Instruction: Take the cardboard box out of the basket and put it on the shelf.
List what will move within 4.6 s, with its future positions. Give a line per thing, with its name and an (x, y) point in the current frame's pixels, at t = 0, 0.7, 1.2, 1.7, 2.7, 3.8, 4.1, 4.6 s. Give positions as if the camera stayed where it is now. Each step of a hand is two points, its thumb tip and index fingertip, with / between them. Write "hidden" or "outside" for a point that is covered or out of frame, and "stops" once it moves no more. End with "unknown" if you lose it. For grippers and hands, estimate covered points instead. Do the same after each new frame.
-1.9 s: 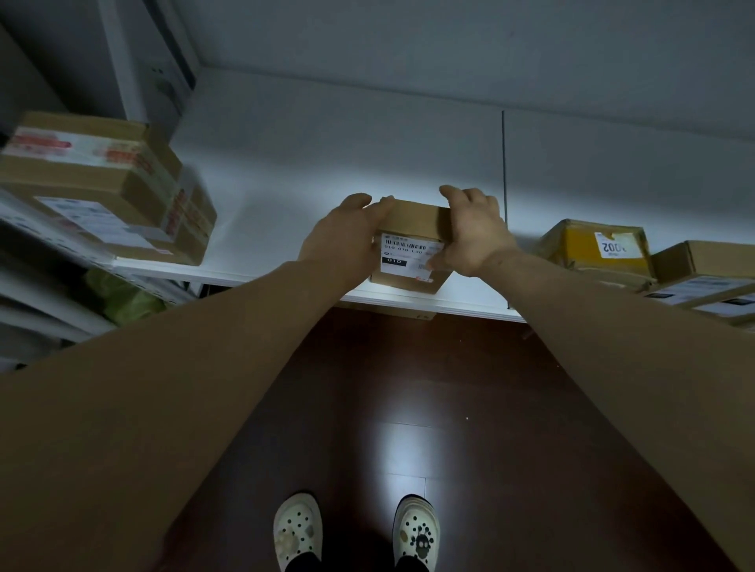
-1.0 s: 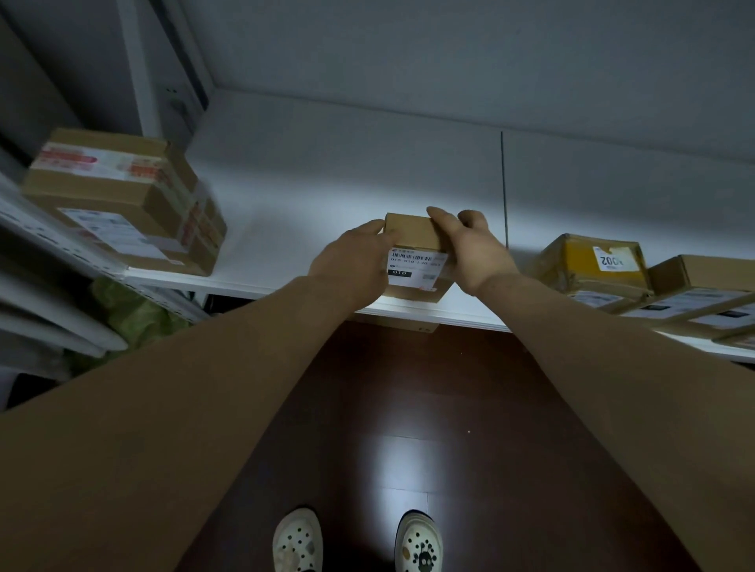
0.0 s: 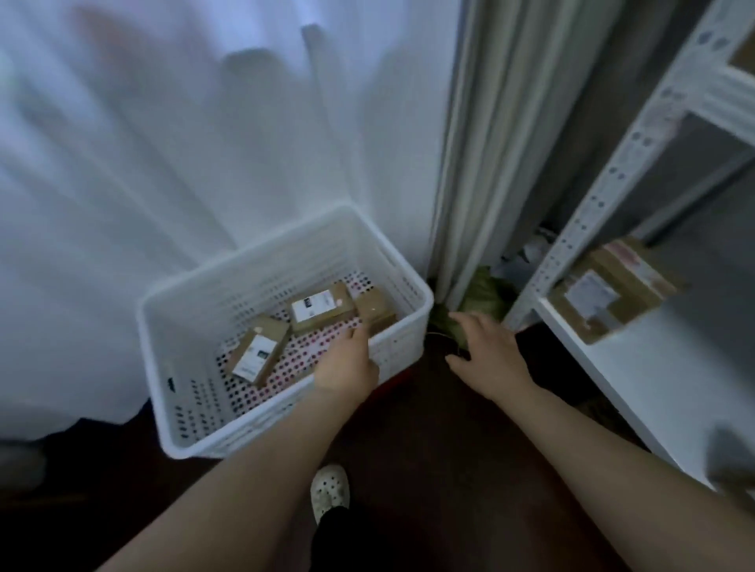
brown cardboard box with 010 label: (258, 350) (258, 350) (262, 339) (264, 323) (475, 110) outside outside outside
left hand: (371, 356)/(366, 319) (237, 354)/(230, 343) (272, 363)/(230, 343) (257, 355)/(240, 306) (436, 173)/(438, 162) outside (732, 476)/outside outside
right hand: (445, 351)/(449, 308) (295, 327)/(300, 312) (290, 343)/(291, 333) (282, 290)/(285, 281) (544, 144)/(511, 165) outside outside outside

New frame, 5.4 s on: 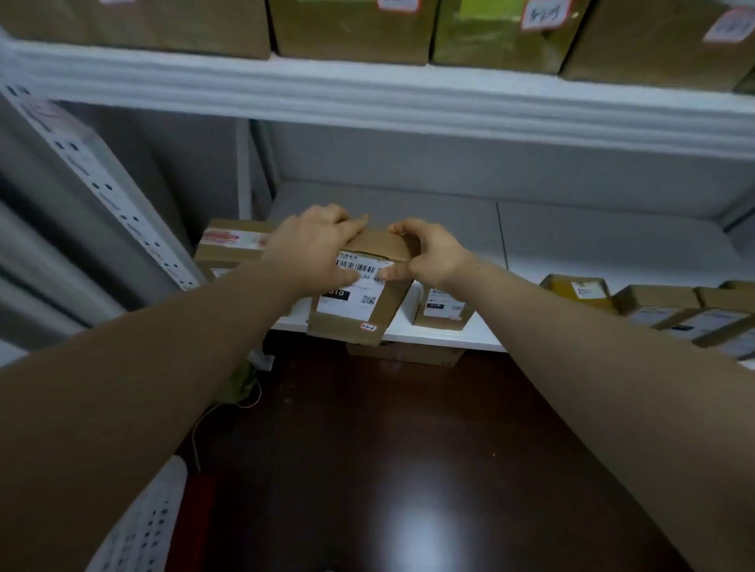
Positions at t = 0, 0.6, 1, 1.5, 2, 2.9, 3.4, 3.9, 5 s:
brown cardboard box with 010 label: (360, 287) (379, 294) (384, 290) (391, 290) (392, 291) (399, 291) stops
left hand: (361, 268)/(365, 206) (366, 285)/(368, 256) (372, 281)/(376, 253) (379, 279)/(384, 250) (374, 285)/(376, 243) outside outside outside unknown
right hand: (378, 277)/(384, 234) (389, 286)/(391, 259) (396, 282)/(398, 260) (404, 281)/(405, 259) (403, 288)/(408, 250) outside outside outside unknown

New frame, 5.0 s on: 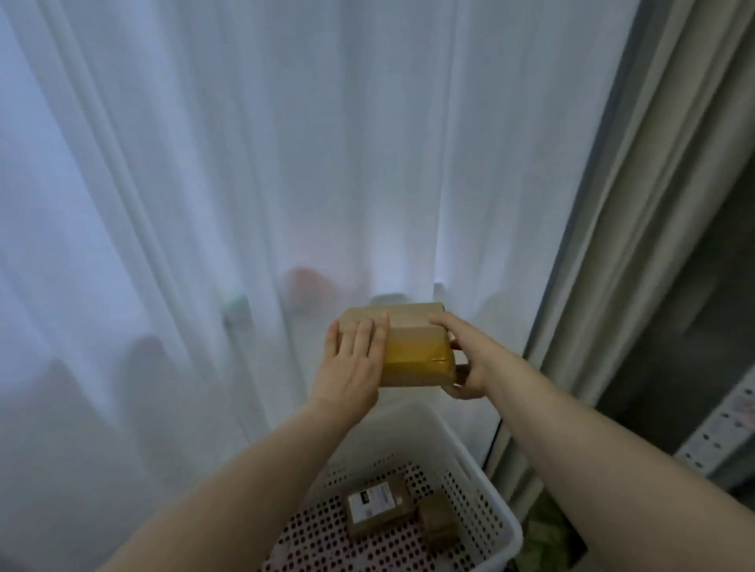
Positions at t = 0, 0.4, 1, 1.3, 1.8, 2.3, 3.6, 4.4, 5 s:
cardboard box with yellow tape: (398, 346) (400, 300) (411, 296) (486, 353) outside outside outside outside outside
left hand: (387, 382)/(380, 307) (381, 329)/(377, 311) (382, 320)/(392, 312) (443, 366)/(460, 361) outside outside outside outside (519, 538)/(512, 513)
right hand: (427, 314)/(434, 345) (471, 281)/(457, 297) (462, 290)/(449, 301) (528, 326)/(520, 342) outside outside outside outside (564, 552)/(552, 510)

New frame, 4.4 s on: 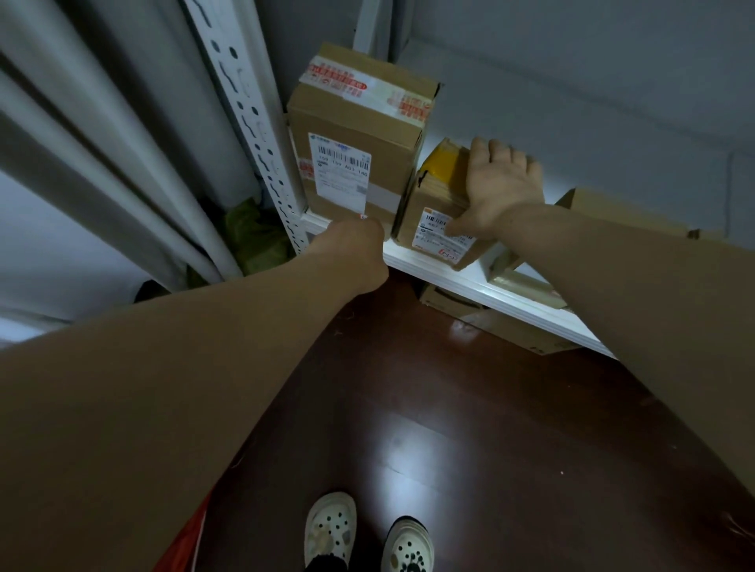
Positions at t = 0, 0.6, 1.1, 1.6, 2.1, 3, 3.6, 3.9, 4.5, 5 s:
left hand: (370, 258)/(370, 231) outside outside outside outside unknown
right hand: (444, 229)/(480, 131) outside outside outside/(9, 376) outside unknown

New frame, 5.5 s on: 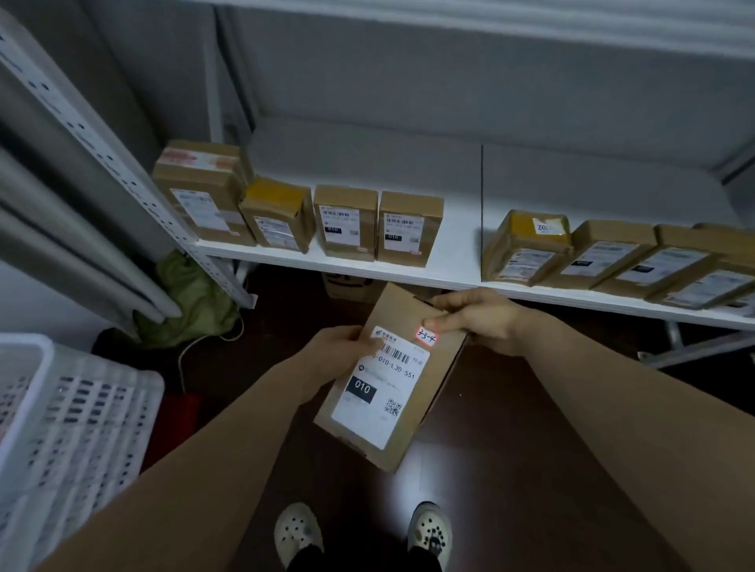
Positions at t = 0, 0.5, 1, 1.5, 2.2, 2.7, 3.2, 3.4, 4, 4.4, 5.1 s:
brown cardboard box with 010 label: (408, 228) (408, 228) (408, 228) (408, 228) (408, 228) (411, 228) (465, 237) (472, 239) (459, 243) stops
brown cardboard box with 010 label: (392, 376) (381, 355) (376, 360) (385, 371) (373, 324) (385, 307) (413, 304) (418, 306) (412, 317) (404, 327) (404, 239)
left hand: (379, 345)/(381, 341) (356, 339)/(363, 341) (351, 345)/(360, 343) (364, 355)/(369, 353) (371, 321)/(370, 287) (373, 303)/(382, 276) (403, 298)/(412, 268) (408, 300)/(416, 271) (408, 312)/(409, 282) (395, 320)/(395, 283) (333, 222)/(349, 170)
right hand: (422, 331)/(425, 310) (408, 339)/(401, 324) (397, 340)/(402, 331) (403, 351)/(404, 347) (417, 243)/(410, 226) (425, 224)/(419, 197) (479, 234)/(474, 203) (487, 236)/(482, 205) (434, 259)/(426, 235) (413, 322)/(400, 298) (410, 239)/(411, 208)

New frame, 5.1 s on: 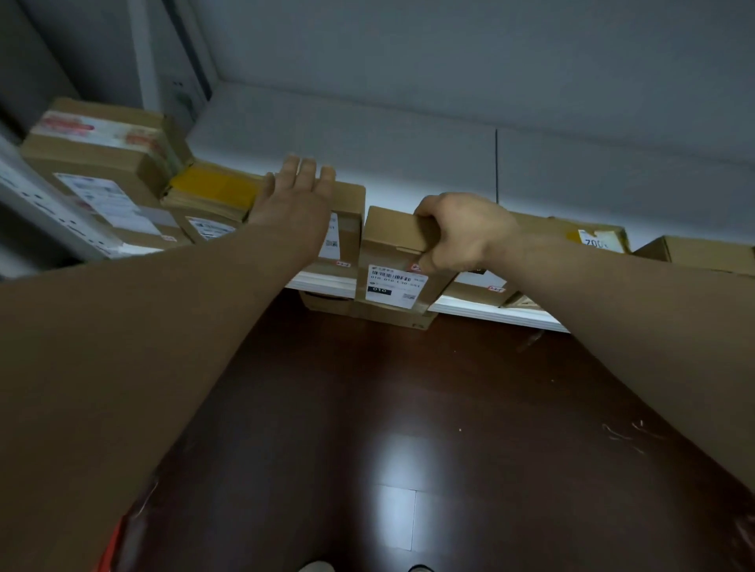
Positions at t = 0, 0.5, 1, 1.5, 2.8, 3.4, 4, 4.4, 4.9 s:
brown cardboard box with 010 label: (403, 259) (398, 254) (386, 235) (364, 230) (363, 237) (363, 237) hidden hidden hidden
left hand: (298, 231)/(323, 153) (312, 212)/(326, 183) (288, 206)/(296, 177) (289, 205)/(292, 181) (289, 219)/(313, 142) outside outside outside outside
right hand: (412, 262)/(415, 214) (407, 255)/(407, 208) (394, 239)/(399, 199) (370, 232)/(374, 192) (378, 231)/(386, 156) outside outside outside outside

